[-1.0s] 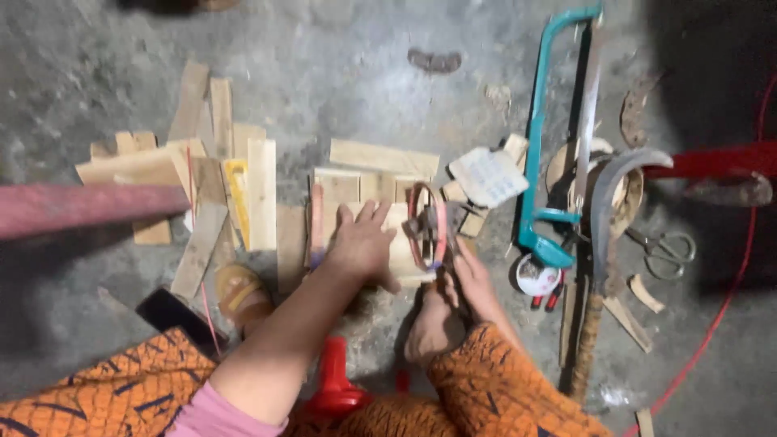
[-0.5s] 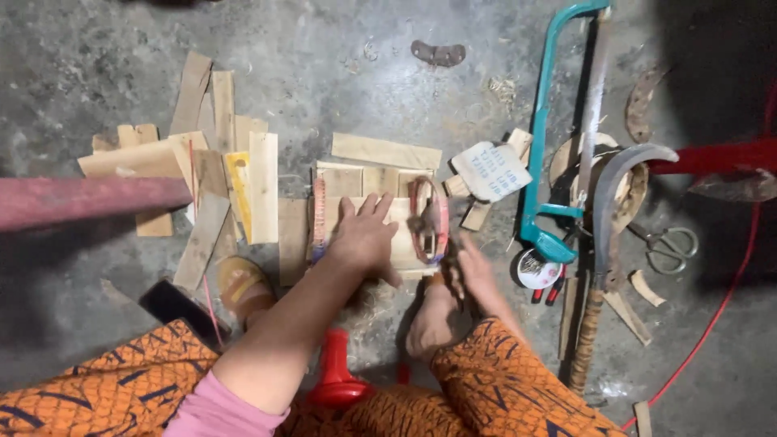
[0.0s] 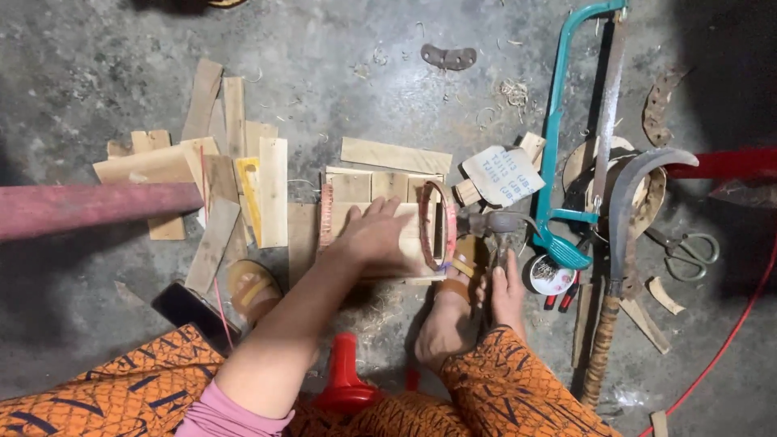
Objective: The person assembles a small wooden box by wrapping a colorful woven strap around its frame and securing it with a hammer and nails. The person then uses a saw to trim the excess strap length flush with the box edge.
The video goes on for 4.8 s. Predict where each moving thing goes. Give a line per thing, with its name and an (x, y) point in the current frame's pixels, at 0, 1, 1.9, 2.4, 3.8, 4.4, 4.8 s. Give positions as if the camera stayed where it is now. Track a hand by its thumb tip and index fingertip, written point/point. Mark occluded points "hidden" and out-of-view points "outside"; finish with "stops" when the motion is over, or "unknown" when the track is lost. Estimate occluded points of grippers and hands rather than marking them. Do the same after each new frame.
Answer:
wooden slat frame with two hoops: (386, 235) (373, 241) (405, 264) (410, 283) (430, 264) (436, 276) (452, 277)
claw hammer: (498, 261) (532, 239) (578, 272) stops
left hand: (421, 277)/(412, 219) (280, 221)/(271, 217) (334, 252)/(335, 230) (347, 257)/(348, 242) (366, 280)/(346, 232) (363, 283)/(370, 263) (369, 274)/(370, 274)
right hand: (501, 268)/(512, 250) (504, 231)/(510, 216) (450, 275)/(448, 243) (470, 246)/(460, 245) (520, 277)/(512, 233) (523, 281)/(514, 239) (524, 257)/(513, 260)

